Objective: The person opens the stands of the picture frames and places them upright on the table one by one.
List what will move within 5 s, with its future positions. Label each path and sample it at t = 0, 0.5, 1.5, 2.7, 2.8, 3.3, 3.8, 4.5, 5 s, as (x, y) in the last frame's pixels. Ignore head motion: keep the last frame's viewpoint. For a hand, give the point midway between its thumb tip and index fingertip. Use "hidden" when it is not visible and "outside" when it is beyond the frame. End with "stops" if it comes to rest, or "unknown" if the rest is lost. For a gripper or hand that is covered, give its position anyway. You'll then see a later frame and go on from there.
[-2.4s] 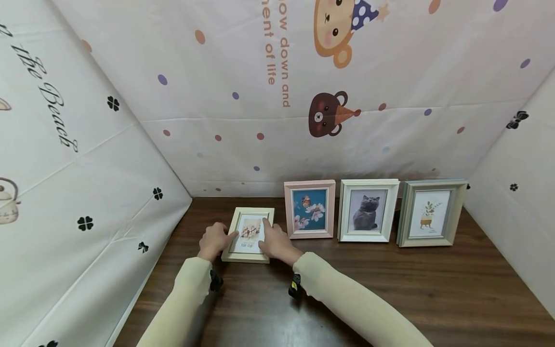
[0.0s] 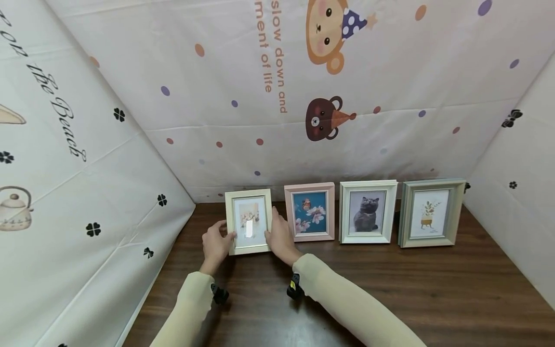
left hand: (231, 228) (230, 228) (240, 236) (243, 231) (243, 231) (242, 234) (244, 234) (248, 234) (253, 230)
right hand: (271, 219) (271, 217) (266, 210) (244, 197) (240, 196) (232, 196) (234, 198) (236, 198) (241, 199)

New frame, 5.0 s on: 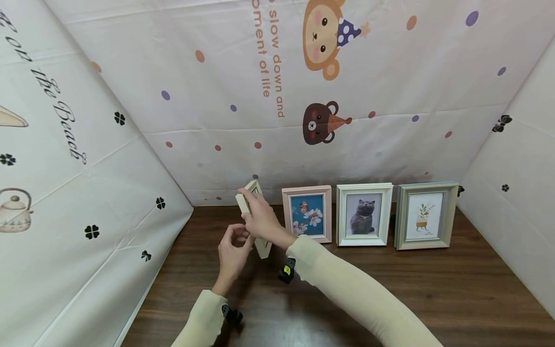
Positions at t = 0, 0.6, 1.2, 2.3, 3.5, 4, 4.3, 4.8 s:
left hand: (252, 232) (250, 232) (259, 231) (259, 233) (251, 229) (248, 215) (260, 222) (260, 225)
right hand: (240, 202) (248, 202) (250, 203) (258, 202) (257, 197) (251, 195) (247, 196) (242, 199)

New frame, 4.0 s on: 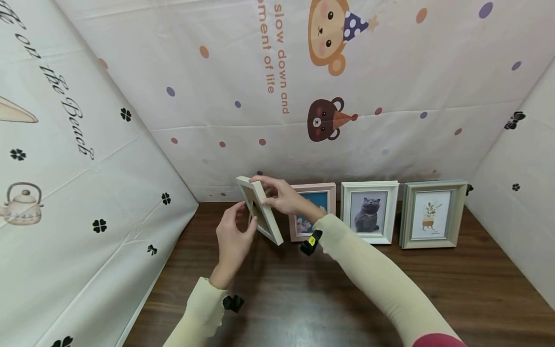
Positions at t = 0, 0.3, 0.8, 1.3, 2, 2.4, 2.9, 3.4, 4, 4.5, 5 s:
cream picture frame with flower bouquet print: (260, 210) (259, 210) (256, 212) (254, 214) (249, 212) (247, 216) (250, 220) (255, 214) (256, 213) stops
left hand: (251, 212) (263, 218) (264, 222) (261, 226) (245, 228) (234, 231) (233, 231) (238, 220) (241, 218) stops
right hand: (254, 191) (251, 193) (246, 196) (243, 199) (263, 197) (270, 202) (269, 208) (275, 207) (276, 208) stops

